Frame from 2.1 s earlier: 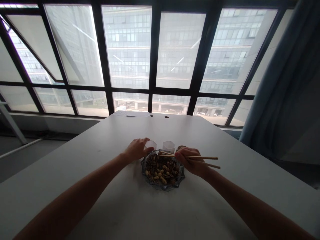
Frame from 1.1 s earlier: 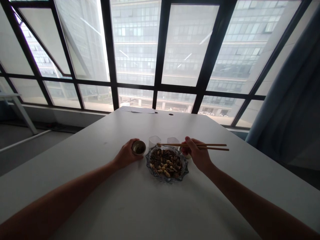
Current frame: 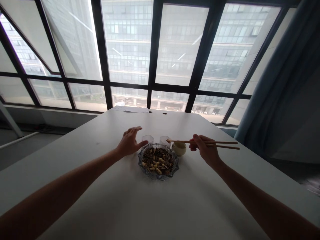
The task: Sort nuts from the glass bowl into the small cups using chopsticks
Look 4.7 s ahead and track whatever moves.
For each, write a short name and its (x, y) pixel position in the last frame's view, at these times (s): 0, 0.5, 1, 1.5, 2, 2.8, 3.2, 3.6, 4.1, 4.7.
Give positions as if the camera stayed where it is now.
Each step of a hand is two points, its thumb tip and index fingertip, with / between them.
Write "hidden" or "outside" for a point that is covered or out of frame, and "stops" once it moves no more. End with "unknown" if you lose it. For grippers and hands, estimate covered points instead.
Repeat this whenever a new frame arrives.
pair of wooden chopsticks: (204, 143) (208, 148) (197, 149) (204, 148) (200, 155) (197, 146) (156, 141) (184, 140) (183, 139) (181, 143)
left hand: (148, 142)/(143, 130) (167, 143)/(168, 130) (168, 144)/(170, 130) (166, 142)/(163, 133) (137, 144)/(135, 136) (134, 154)/(131, 139) stops
right hand: (194, 135)/(191, 142) (202, 137)/(195, 144) (188, 143)/(186, 147) (190, 143)/(190, 153) (184, 152)/(189, 161) (188, 137)/(185, 145) (148, 136)/(149, 144) (169, 138)/(174, 149) (168, 136)/(171, 146) (165, 143)/(171, 153)

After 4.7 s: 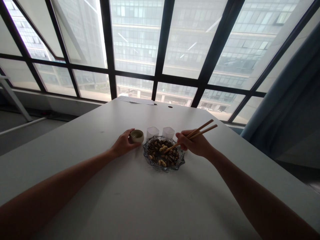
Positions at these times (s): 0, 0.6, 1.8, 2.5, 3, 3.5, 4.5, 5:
pair of wooden chopsticks: (191, 137) (184, 142) (190, 132) (209, 127) (209, 127) (219, 123) (237, 121) (222, 121)
left hand: (141, 143)/(136, 129) (141, 143)/(136, 129) (141, 143)/(136, 129) (141, 143)/(136, 129) (141, 143)/(136, 130) (157, 140)/(154, 124) (189, 150)/(192, 130) (163, 135)/(161, 134)
right hand: (173, 135)/(179, 146) (167, 141)/(172, 150) (181, 125)/(181, 134) (192, 124)/(198, 134) (194, 125)/(199, 134) (203, 120)/(206, 129) (223, 117)/(224, 125) (207, 113)/(205, 126)

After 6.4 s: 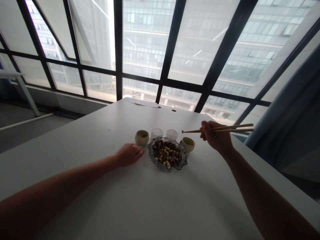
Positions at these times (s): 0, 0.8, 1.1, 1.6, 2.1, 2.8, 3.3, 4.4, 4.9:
pair of wooden chopsticks: (218, 130) (194, 138) (185, 145) (185, 145) (184, 146) (185, 147) (184, 152) (211, 133) (215, 134)
left hand: (144, 151)/(135, 159) (144, 150)/(136, 158) (146, 152)/(135, 160) (140, 153)/(136, 157) (139, 152)/(132, 156) (140, 154)/(133, 158) (141, 153)/(133, 158) (160, 152)/(157, 149) unknown
right hand: (200, 122)/(199, 132) (180, 134)/(181, 144) (171, 142)/(175, 150) (171, 142)/(175, 151) (169, 144)/(175, 153) (170, 144)/(177, 154) (167, 148)/(175, 156) (195, 131)/(196, 141) (198, 135)/(203, 143)

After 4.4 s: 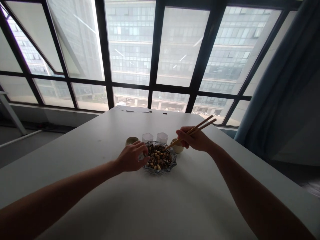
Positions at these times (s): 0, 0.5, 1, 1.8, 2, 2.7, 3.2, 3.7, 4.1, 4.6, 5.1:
pair of wooden chopsticks: (191, 133) (196, 133) (210, 127) (207, 125) (207, 124) (183, 135) (184, 134) (187, 133) (198, 127) (207, 126) (196, 128)
small clear plastic cup: (162, 138) (162, 138) (162, 138) (162, 138) (162, 138) (162, 138) (162, 138) (162, 138) (163, 138) (164, 132) (163, 137)
right hand: (176, 132)/(180, 142) (180, 136)/(187, 143) (193, 126)/(199, 136) (193, 121)/(197, 131) (193, 118)/(193, 130) (173, 129)/(175, 138) (175, 126)/(177, 136) (176, 127)/(178, 136) (187, 120)/(188, 131) (197, 116)/(193, 127) (185, 122)/(184, 132)

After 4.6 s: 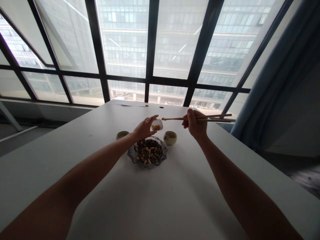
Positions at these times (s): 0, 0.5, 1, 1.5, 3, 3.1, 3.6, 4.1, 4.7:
pair of wooden chopsticks: (198, 119) (186, 121) (175, 129) (177, 126) (168, 128) (166, 126) (159, 125) (158, 130) (175, 123)
round green ceramic cup: (122, 136) (122, 136) (122, 136) (122, 138) (123, 138) (123, 138) (124, 138) (124, 138) (126, 142)
small clear plastic cup: (157, 125) (156, 131) stops
left hand: (156, 131)/(158, 116) (158, 135)/(158, 122) (147, 132)/(146, 127) (128, 143)/(124, 130) (129, 144)/(125, 130) (129, 145)/(125, 130) (129, 145)/(125, 131) (128, 143)/(124, 130) (143, 135)/(139, 124)
right hand: (187, 108)/(184, 120) (175, 114)/(175, 125) (161, 129)/(166, 137) (168, 119)/(171, 129) (156, 124)/(159, 133) (154, 120)/(156, 129) (146, 118)/(151, 129) (146, 126)/(152, 136) (167, 115)/(167, 125)

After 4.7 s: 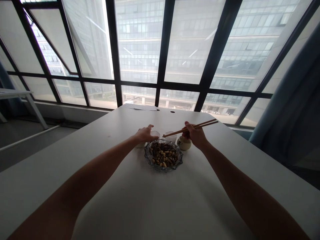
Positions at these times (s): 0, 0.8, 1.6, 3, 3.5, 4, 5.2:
pair of wooden chopsticks: (191, 129) (184, 133) (184, 134) (179, 128) (204, 127) (214, 123) (189, 132)
round green ceramic cup: (141, 145) hidden (139, 140) (136, 140) (142, 142) stops
left hand: (157, 138)/(153, 128) (159, 138)/(159, 125) (143, 143)/(138, 132) (143, 147)/(140, 135) (150, 135)/(144, 125) (173, 138)/(175, 126) (164, 131)/(162, 125)
right hand: (183, 121)/(183, 130) (174, 128)/(173, 135) (172, 131)/(176, 140) (167, 120)/(167, 130) (192, 122)/(193, 131) (202, 115)/(201, 125) (176, 132)/(181, 139)

